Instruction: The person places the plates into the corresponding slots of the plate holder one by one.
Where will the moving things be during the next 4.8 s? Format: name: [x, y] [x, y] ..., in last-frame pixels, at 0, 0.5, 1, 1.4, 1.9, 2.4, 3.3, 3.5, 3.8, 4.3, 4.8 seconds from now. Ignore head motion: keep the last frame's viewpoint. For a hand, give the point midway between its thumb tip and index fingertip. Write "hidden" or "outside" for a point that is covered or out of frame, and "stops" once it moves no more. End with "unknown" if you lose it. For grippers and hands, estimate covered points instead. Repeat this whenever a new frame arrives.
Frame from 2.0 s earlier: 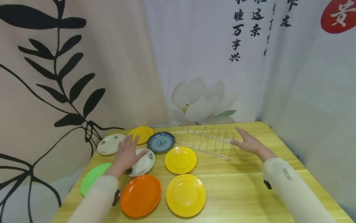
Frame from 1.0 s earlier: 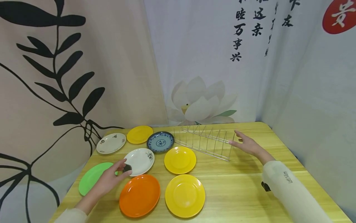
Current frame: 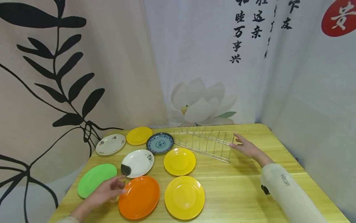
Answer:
orange plate: [139, 198] [139, 198] [139, 198] [137, 197] [142, 174] [162, 153] [199, 129] [203, 128] [210, 126] [221, 129] [225, 132]
left hand: [123, 183] [126, 188] [125, 189] [122, 187] [125, 167] [144, 147] [184, 123] [190, 121] [198, 119] [210, 121] [216, 123]

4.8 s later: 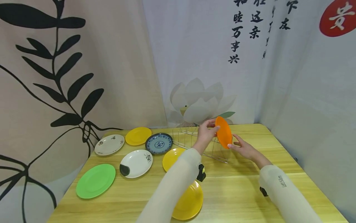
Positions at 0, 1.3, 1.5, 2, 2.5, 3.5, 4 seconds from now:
orange plate: [224, 133] [227, 143] stops
left hand: [215, 123] [185, 127] [179, 133] [160, 162] [156, 182] [165, 187] [166, 188]

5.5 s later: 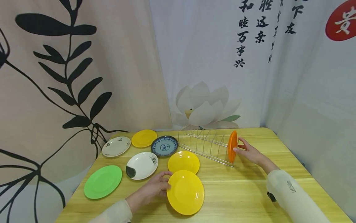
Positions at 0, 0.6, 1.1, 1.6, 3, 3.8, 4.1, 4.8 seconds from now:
yellow plate: [185, 193] [184, 178] [185, 159] [190, 146] [214, 130] [225, 145] stops
left hand: [169, 180] [168, 166] [169, 151] [175, 139] [203, 124] [212, 129] [207, 130] [193, 132]

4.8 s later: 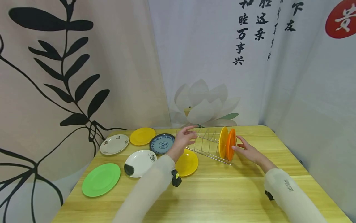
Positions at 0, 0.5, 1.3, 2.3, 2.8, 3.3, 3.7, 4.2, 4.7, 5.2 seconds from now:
yellow plate: [186, 164] [186, 164] [186, 164] [186, 164] [183, 163] [183, 162] [184, 162] [181, 162] stops
left hand: [192, 130] [180, 137] [161, 157] [164, 164] [165, 164] [166, 163] [168, 163] [166, 162] [165, 161] [164, 156]

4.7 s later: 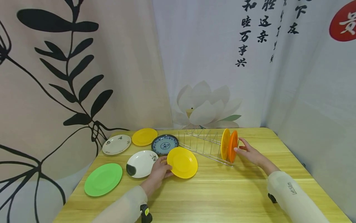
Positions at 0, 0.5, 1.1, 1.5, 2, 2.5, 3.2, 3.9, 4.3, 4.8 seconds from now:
yellow plate: [182, 163] [181, 161] [180, 153] [182, 142] [190, 135] [199, 127] [209, 129] [218, 142] stops
left hand: [167, 162] [166, 157] [164, 148] [167, 138] [175, 130] [186, 123] [198, 123] [206, 128] [201, 131] [193, 133]

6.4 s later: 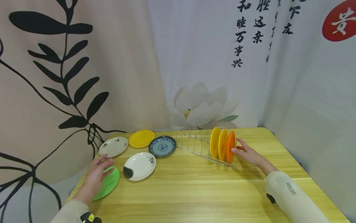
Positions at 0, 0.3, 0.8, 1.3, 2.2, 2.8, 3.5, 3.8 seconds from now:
green plate: [107, 183] [107, 183] [107, 183] [101, 183] [104, 180] [105, 180] [104, 181] [101, 176]
left hand: [107, 156] [93, 162] [74, 180] [75, 188] [83, 185] [85, 184] [82, 184] [84, 177]

